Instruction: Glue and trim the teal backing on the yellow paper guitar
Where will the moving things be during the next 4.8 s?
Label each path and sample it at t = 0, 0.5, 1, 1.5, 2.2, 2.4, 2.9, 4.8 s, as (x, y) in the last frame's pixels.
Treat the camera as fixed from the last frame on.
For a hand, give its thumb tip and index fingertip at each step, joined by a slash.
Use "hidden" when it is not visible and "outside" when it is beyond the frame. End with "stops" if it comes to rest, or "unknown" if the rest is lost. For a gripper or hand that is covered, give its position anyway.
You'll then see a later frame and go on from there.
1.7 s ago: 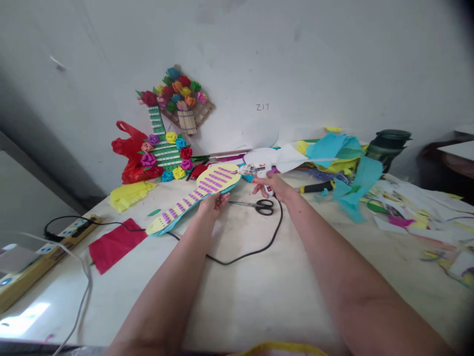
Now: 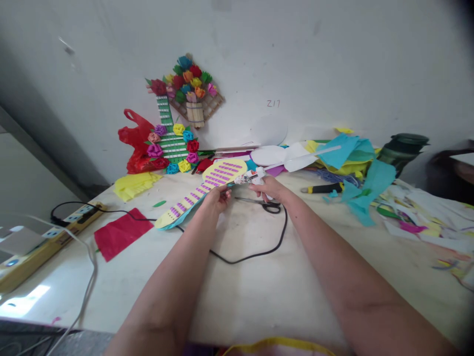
white hot glue gun: (256, 178) (257, 177) (260, 176) (265, 174) (262, 176) (266, 173) (269, 173) (277, 187)
right hand: (249, 188)/(256, 190) (251, 187)/(257, 189) (254, 185)/(263, 189) (258, 182)/(266, 186) (255, 185)/(263, 188) (258, 183)/(265, 185) (261, 182)/(266, 183) (276, 187)/(281, 181)

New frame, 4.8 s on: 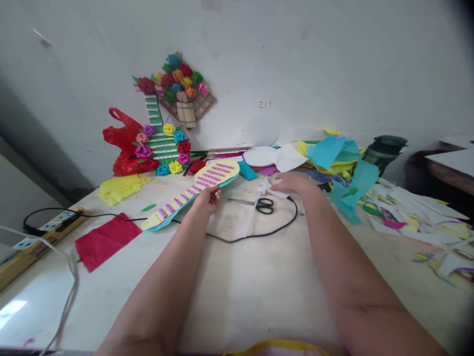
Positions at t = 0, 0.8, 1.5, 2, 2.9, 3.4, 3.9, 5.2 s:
yellow paper guitar with teal backing: hidden (197, 188) (195, 186) (197, 187) (199, 188) (197, 185) (194, 180) (189, 177)
right hand: (269, 188)/(273, 182) (232, 186)/(222, 179) (232, 188)/(224, 185) unknown

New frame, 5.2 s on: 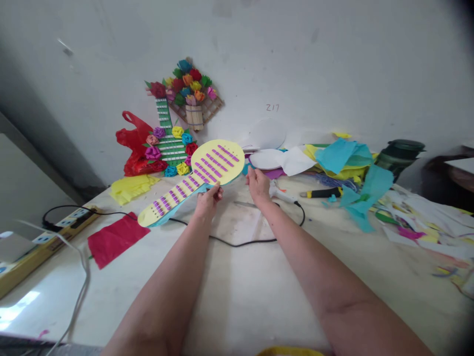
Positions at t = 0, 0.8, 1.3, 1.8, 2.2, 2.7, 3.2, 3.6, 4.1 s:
right hand: (249, 167)/(247, 179) (238, 195)/(225, 179) (236, 197)/(224, 181) (235, 195)/(225, 178) (238, 191)/(228, 174) (238, 190)/(227, 174) (234, 193)/(223, 178) (229, 196)/(218, 182) (238, 188)/(227, 174)

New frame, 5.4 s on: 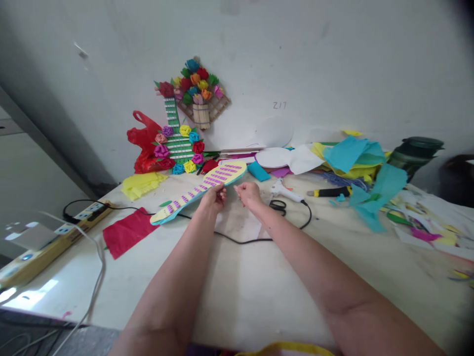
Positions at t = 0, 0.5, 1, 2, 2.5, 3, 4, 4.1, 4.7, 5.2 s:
left hand: (223, 185)/(223, 187) (231, 186)/(231, 192) (234, 178)/(233, 180) (239, 170)/(239, 181) (234, 174)/(232, 185) (238, 172)/(235, 184) (236, 175)/(237, 182) (236, 175)/(237, 186) (242, 179)/(240, 185) (242, 180)/(238, 185)
right hand: (233, 187)/(236, 193) (238, 178)/(238, 189) (234, 177)/(240, 184) (238, 165)/(240, 185) (234, 172)/(236, 188) (236, 173)/(230, 185) (238, 173)/(245, 183) (236, 177)/(241, 181) (239, 170)/(247, 180) (239, 171)/(247, 179)

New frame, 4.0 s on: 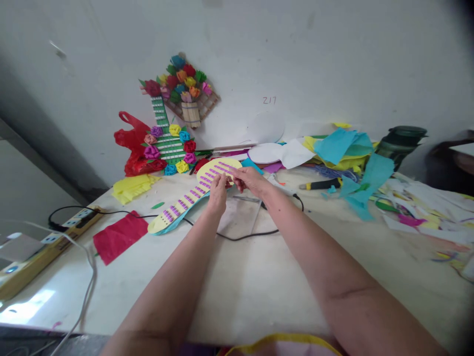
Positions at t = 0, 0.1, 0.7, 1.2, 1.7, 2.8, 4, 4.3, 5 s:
left hand: (226, 173)/(229, 180) (227, 173)/(228, 184) (233, 176)/(232, 182) (233, 177)/(229, 183) (229, 174)/(228, 185) (233, 178)/(230, 184) (204, 172)/(203, 175) unknown
right hand: (228, 171)/(236, 180) (227, 175)/(232, 178) (229, 168)/(238, 177) (229, 168)/(238, 176) (230, 168)/(239, 176) (240, 164)/(247, 174) (239, 179)/(238, 183) stops

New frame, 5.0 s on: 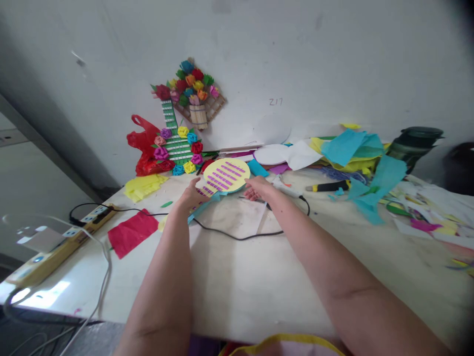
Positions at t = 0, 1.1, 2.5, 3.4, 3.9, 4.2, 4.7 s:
yellow paper guitar with teal backing: (207, 190) (218, 167) (218, 182) stops
white hot glue gun: (281, 185) (281, 185) (274, 185) (274, 182) (270, 178) stops
black-handled scissors: (266, 204) (266, 204) (266, 204) (266, 204) (266, 204) (268, 203) (283, 189)
left hand: (211, 199)/(203, 179) (217, 164)/(219, 167) (214, 178)/(216, 176) (212, 177)/(215, 176) (213, 178)/(216, 177) (212, 178)/(216, 177) (214, 179)/(220, 180)
right hand: (244, 180)/(243, 185) (226, 199)/(221, 194) (279, 189)/(276, 189) (268, 193)/(270, 193) (266, 208)/(264, 201) (271, 205)/(265, 202) (267, 184)/(271, 187)

